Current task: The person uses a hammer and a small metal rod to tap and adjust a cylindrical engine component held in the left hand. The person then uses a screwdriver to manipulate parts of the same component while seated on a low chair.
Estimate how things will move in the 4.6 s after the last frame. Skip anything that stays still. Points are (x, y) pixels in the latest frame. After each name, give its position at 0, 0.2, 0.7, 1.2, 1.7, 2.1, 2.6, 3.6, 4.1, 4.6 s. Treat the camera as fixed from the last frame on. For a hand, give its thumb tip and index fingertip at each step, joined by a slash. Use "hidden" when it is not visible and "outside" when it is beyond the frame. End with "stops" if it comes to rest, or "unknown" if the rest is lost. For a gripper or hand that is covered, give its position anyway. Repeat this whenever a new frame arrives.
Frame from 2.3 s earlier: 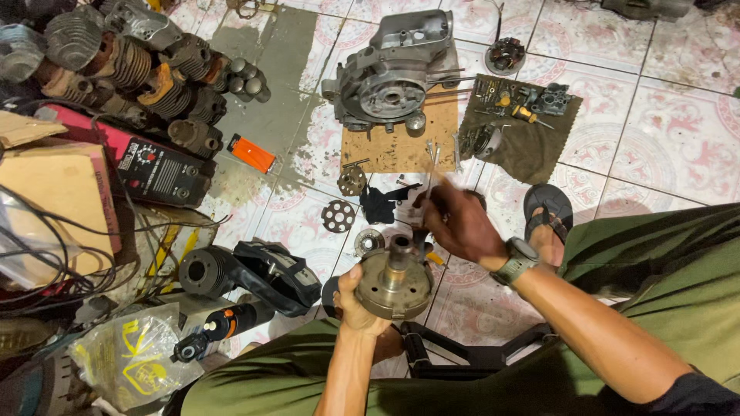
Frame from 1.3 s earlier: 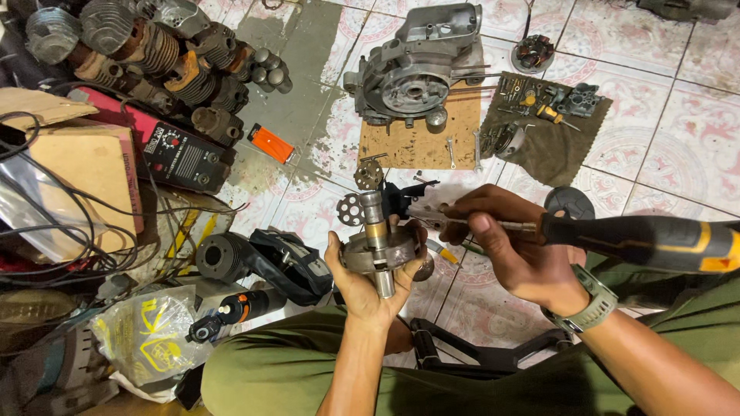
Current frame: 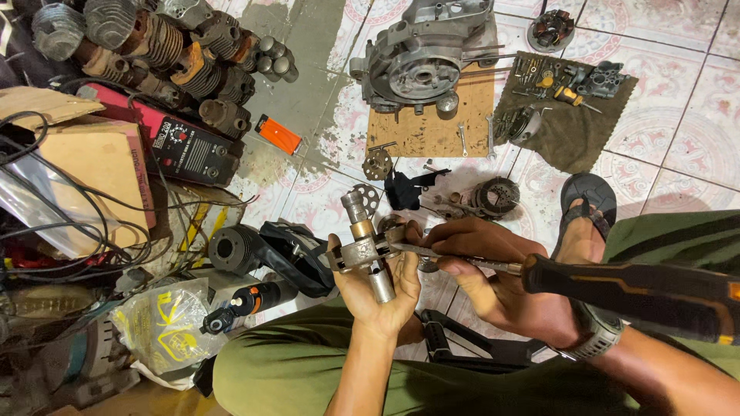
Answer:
large screwdriver with black and orange handle: (561, 277) (559, 280) (523, 290) (493, 315) (563, 274) (548, 270) (539, 255) (469, 298) (515, 299) (482, 285)
left hand: (333, 239)/(386, 220) (325, 239)/(385, 221) (320, 243)/(393, 221) (323, 250)/(381, 219) (319, 253)/(375, 219) (308, 260)/(357, 222) (318, 253)/(365, 231) (325, 258)/(352, 238) (310, 259)/(350, 233) (315, 257)/(346, 236)
right hand: (448, 266)/(437, 253) (449, 265)/(438, 252) (432, 271)/(426, 263) (426, 264)/(427, 256) (464, 257)/(466, 246) (448, 257)/(440, 253) (446, 247)/(447, 247) (412, 269)/(415, 260) (427, 269)/(422, 275) (407, 262)/(404, 267)

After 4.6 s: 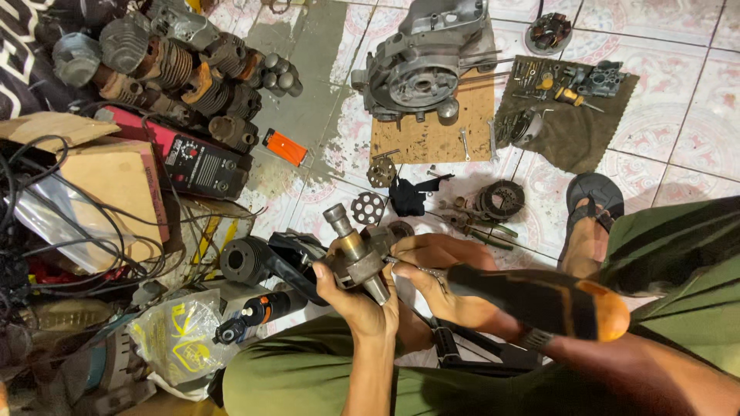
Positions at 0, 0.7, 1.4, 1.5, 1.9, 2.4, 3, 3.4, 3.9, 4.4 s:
large screwdriver with black and orange handle: (476, 284) (543, 223) (521, 257) (518, 258) (505, 266) (460, 322) (519, 285) (530, 216) (521, 234) (533, 210)
left hand: (318, 263)/(347, 242) (313, 271)/(326, 251) (338, 263)/(336, 264) (337, 261)/(341, 264) (340, 256)/(343, 261) (352, 258)/(336, 268) (336, 263)/(331, 263) (312, 257)/(362, 235) (318, 259)/(375, 233) (307, 261)/(341, 242)
right hand: (402, 264)/(401, 270) (443, 233)/(435, 239) (434, 255)/(433, 253) (432, 256)/(423, 255) (425, 263)/(422, 254) (402, 276)/(407, 272) (427, 263)/(416, 265) (439, 240)/(434, 247) (409, 238)/(405, 243) (440, 229)/(426, 231)

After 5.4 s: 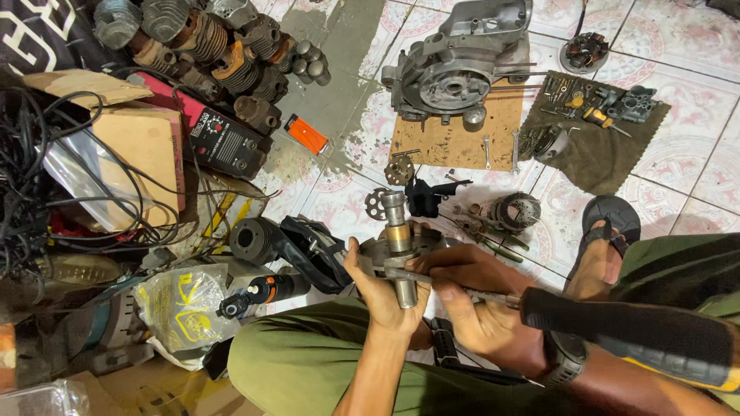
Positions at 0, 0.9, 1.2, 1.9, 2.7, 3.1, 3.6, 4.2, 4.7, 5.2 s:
steel crankshaft: (400, 253) (397, 258) (395, 258) (393, 257) (388, 243) (380, 251) (380, 251) (381, 255) (394, 259) (432, 250)
large screwdriver with black and orange handle: (553, 313) (520, 299) (509, 309) (469, 310) (598, 202) (549, 260) (515, 265) (469, 310) (554, 252) (562, 185)
left hand: (350, 241)/(416, 227) (353, 244)/(400, 240) (354, 245)/(398, 243) (360, 246)/(396, 241) (392, 260)/(359, 251) (405, 257)/(356, 264) (404, 257)/(360, 259) (396, 261)/(365, 267) (418, 270)/(371, 274) (440, 283)/(392, 240)
right hand: (443, 279)/(427, 276) (422, 274)/(420, 274) (418, 278)/(418, 282) (406, 279)/(405, 276) (495, 211)/(478, 207) (456, 251)/(452, 245) (441, 252)/(436, 249) (412, 272)/(414, 258) (464, 228)/(458, 230) (497, 187)/(461, 220)

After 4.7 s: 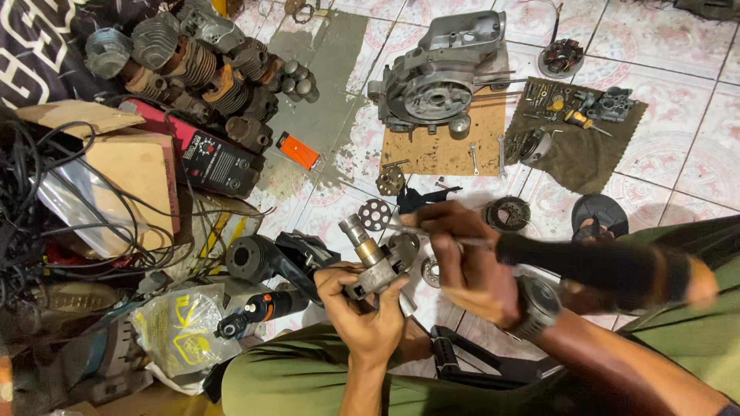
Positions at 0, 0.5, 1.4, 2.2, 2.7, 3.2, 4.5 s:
steel crankshaft: (378, 268) (414, 257) (386, 263) (383, 263) (379, 260) (377, 270) (387, 271)
large screwdriver with black and orange handle: (526, 252) (531, 187) (558, 226) (473, 317) (577, 212) (547, 273) (507, 343)
left hand: (403, 278)/(357, 284) (424, 289)/(376, 250) (406, 270)/(376, 262) (397, 268)/(376, 267) (390, 277)/(361, 267) (364, 292)/(359, 272) (385, 299)/(368, 276)
right hand: (440, 234)/(436, 237) (470, 192)/(441, 227) (461, 233)/(435, 235) (416, 281)/(414, 270) (477, 221)/(447, 226) (445, 271)/(430, 268) (407, 307)/(411, 306)

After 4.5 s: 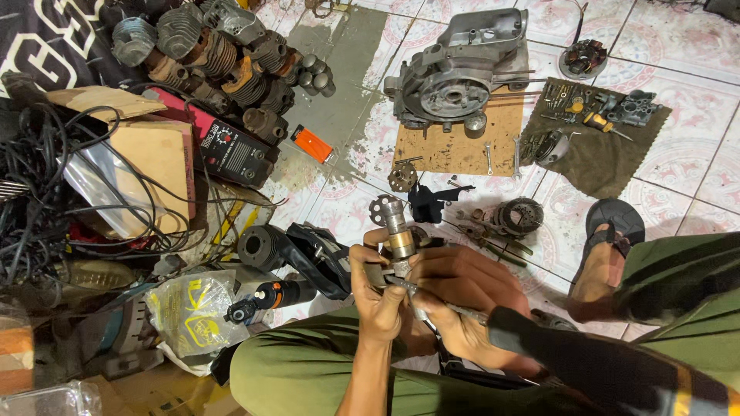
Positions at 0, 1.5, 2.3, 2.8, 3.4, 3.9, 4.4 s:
steel crankshaft: (399, 261) (404, 252) (431, 244) (407, 246) (405, 248) (401, 251) (397, 254)
large screwdriver with black and orange handle: (518, 334) (519, 290) (550, 183) (616, 184) (512, 290) (502, 293) (576, 299)
left hand: (396, 288)/(380, 265) (417, 266)/(390, 253) (441, 261)/(393, 233) (418, 258)/(394, 252) (414, 261)/(387, 264) (410, 262)/(385, 267) (406, 272)/(373, 266)
right hand: (419, 294)/(423, 294) (433, 262)/(429, 269) (490, 185)/(471, 213) (517, 198)/(493, 201) (451, 258)/(458, 257) (445, 256)/(450, 256) (479, 259)/(479, 275)

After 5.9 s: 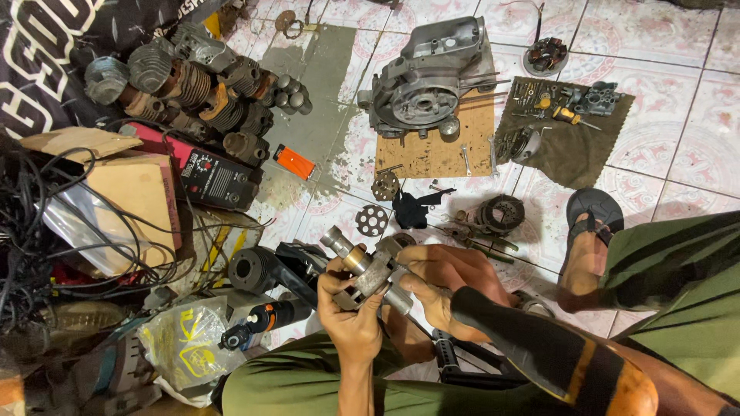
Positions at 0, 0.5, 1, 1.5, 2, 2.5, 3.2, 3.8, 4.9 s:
large screwdriver with black and orange handle: (479, 311) (509, 232) (501, 242) (501, 234) (504, 240) (473, 285) (463, 287) (449, 296) (527, 233)
left hand: (381, 286)/(351, 291) (383, 276)/(356, 275) (382, 271)/(360, 277) (370, 278)/(358, 278) (384, 275)/(364, 284) (383, 275)/(363, 288) (381, 283)/(366, 290) (387, 278)/(337, 245) (365, 295)/(359, 244)
right hand: (409, 281)/(415, 276) (428, 247)/(444, 269) (426, 248)/(419, 242) (427, 244)/(420, 237) (431, 247)/(428, 244) (406, 269)/(402, 254) (404, 272)/(412, 266) (403, 282)/(398, 272) (436, 250)/(417, 252)

